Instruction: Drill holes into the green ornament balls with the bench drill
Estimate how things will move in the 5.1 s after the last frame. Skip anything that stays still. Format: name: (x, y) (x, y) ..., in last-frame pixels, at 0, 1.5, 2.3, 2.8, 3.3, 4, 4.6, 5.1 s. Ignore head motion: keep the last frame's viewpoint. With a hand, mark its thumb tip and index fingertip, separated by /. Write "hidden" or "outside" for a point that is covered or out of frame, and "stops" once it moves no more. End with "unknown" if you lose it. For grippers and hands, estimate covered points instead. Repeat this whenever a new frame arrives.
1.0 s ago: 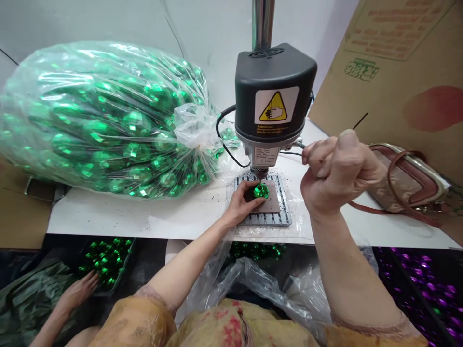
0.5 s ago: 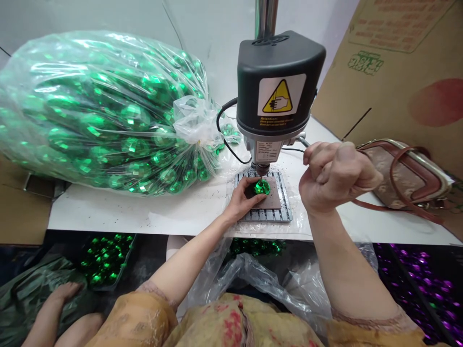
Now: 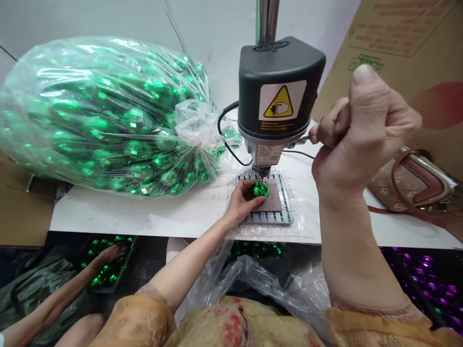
drill press feed lever: (310, 136) (311, 133) (314, 136) (316, 138) (316, 137) (313, 141) (309, 144) (307, 146)
green ornament ball: hidden (227, 156) (248, 186) (250, 183) (256, 185) (262, 190) stops
left hand: (266, 195)/(256, 183) (234, 166)/(237, 161) (244, 178)/(243, 175) (254, 183)/(247, 175) (262, 191)/(253, 178) (269, 199)/(259, 182) stops
right hand: (361, 71)/(340, 135) (375, 78)/(336, 141) (381, 83)/(339, 141) (383, 82)/(340, 139) (381, 84)/(343, 142) (366, 111)/(335, 162) (348, 142)/(333, 180) (336, 154)/(333, 185)

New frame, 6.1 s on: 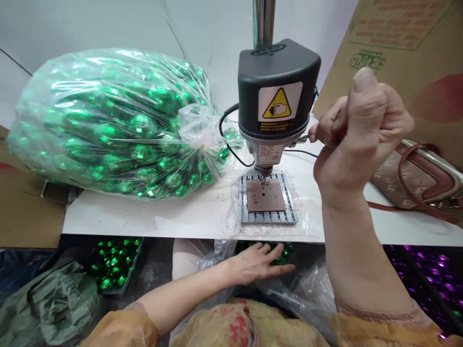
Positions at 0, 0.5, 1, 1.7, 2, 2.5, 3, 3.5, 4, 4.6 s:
green ornament ball: hidden hidden hidden (239, 182) (249, 185) (258, 186) (264, 189) stops
left hand: (274, 275)/(292, 272) (239, 144)/(237, 149) (236, 149)/(234, 153) (240, 181)/(232, 173) (248, 180)/(241, 177) (263, 190)/(253, 180) (270, 197)/(262, 181) stops
right hand: (364, 74)/(347, 132) (367, 75)/(344, 134) (368, 79)/(340, 132) (368, 82)/(337, 137) (369, 83)/(341, 138) (371, 85)/(341, 136) (364, 92)/(340, 143) (351, 125)/(339, 168) (341, 146)/(331, 180) (341, 144)/(331, 181)

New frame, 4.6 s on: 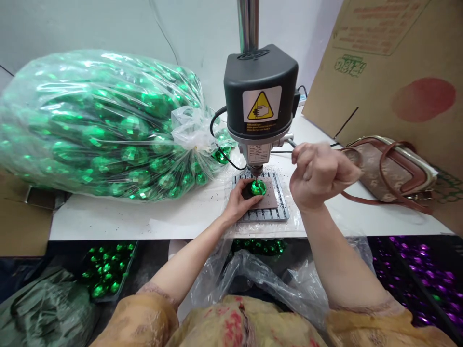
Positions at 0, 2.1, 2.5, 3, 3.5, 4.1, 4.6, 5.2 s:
drill press feed lever: (294, 145) (296, 126) (295, 129) (298, 129) (296, 138) (294, 142) (293, 145) (296, 131)
green ornament ball: hidden (226, 159) (243, 186) (254, 186) stops
left hand: (264, 196)/(254, 182) (230, 166)/(230, 155) (243, 184)/(237, 179) (260, 192)/(252, 180) (261, 196)/(254, 181) stops
right hand: (318, 144)/(314, 179) (334, 48)/(317, 111) (341, 43)/(316, 109) (346, 46)/(318, 112) (336, 89)/(316, 143) (321, 134)/(320, 169) (316, 149)/(317, 177) (323, 51)/(318, 117)

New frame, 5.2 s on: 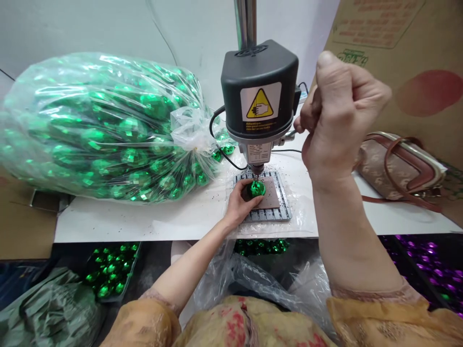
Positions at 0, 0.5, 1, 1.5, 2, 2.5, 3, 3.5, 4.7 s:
drill press feed lever: (297, 128) (296, 128) (294, 126) (295, 127) (296, 131) (299, 130) (299, 130) (299, 131) (293, 142)
green ornament ball: (257, 189) (273, 251) hidden hidden hidden hidden hidden hidden hidden
green ornament ball: hidden hidden hidden (226, 158) (245, 183) (253, 184) (255, 184) (258, 188) (259, 189)
left hand: (262, 195)/(253, 182) (267, 272)/(282, 266) unknown
right hand: (326, 41)/(320, 113) (331, 46)/(326, 109) (331, 50)/(318, 113) (333, 61)/(320, 117) (338, 59)/(316, 117) (346, 60)/(321, 118) (344, 62)/(322, 120) (340, 64)/(324, 120) (324, 139)/(320, 175)

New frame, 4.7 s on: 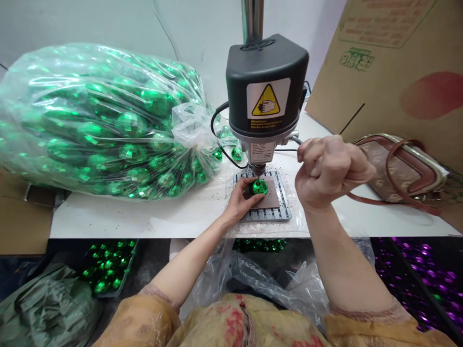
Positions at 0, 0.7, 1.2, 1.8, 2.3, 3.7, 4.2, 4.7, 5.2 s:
drill press feed lever: (299, 142) (300, 140) (302, 124) (298, 142) (300, 139) (303, 121) (302, 119) stops
green ornament ball: (260, 188) (259, 187) (260, 187) (259, 188) (259, 188) (273, 251) hidden hidden hidden
green ornament ball: hidden hidden hidden hidden hidden hidden hidden (224, 165) (243, 186)
left hand: (265, 194)/(257, 180) (265, 193)/(257, 180) (265, 193)/(257, 180) (265, 193)/(256, 180) (265, 193)/(256, 180) (276, 267)/(277, 258) (227, 159)/(231, 154) (229, 160)/(226, 157) (243, 184)/(240, 173)
right hand: (332, 139)/(324, 176) (340, 113)/(326, 162) (343, 39)/(333, 102) (334, 143)/(330, 174) (342, 112)/(324, 160) (340, 26)/(334, 90) (338, 32)/(326, 95) (339, 35)/(328, 94) (340, 23)/(328, 96)

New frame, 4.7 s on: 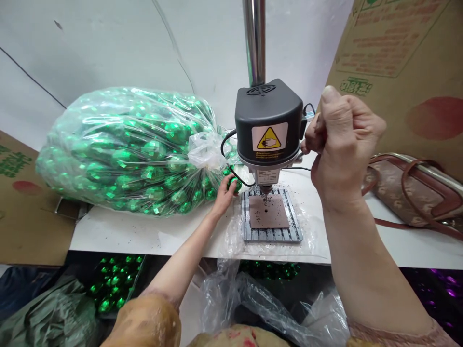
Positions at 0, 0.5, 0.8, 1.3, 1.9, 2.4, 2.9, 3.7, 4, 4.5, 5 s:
drill press feed lever: (305, 148) (307, 148) (309, 150) (309, 150) (308, 163) (305, 164) (305, 169) (303, 160) (303, 159) (304, 160) (307, 161)
green ornament ball: (234, 183) (252, 204) (261, 202) (265, 203) (268, 206) (268, 206) (268, 206) (283, 286) hidden hidden hidden
green ornament ball: hidden hidden hidden hidden hidden hidden hidden hidden hidden (243, 197) (260, 204)
left hand: (239, 178)/(236, 175) (252, 202)/(249, 190) (266, 208)/(261, 193) (271, 211)/(262, 194) (274, 212)/(263, 198) (274, 213)/(264, 198) (274, 213)/(264, 198) (263, 245)/(272, 242) (237, 164)/(236, 167) (244, 195)/(241, 188) (267, 210)/(256, 197)
right hand: (329, 88)/(326, 129) (328, 82)/(326, 130) (342, 75)/(328, 132) (334, 80)/(327, 133) (342, 125)/(329, 167) (328, 165)/(335, 196) (323, 182)/(327, 205) (335, 110)/(328, 156) (338, 111)/(330, 156) (343, 115)/(330, 157) (346, 117)/(331, 158)

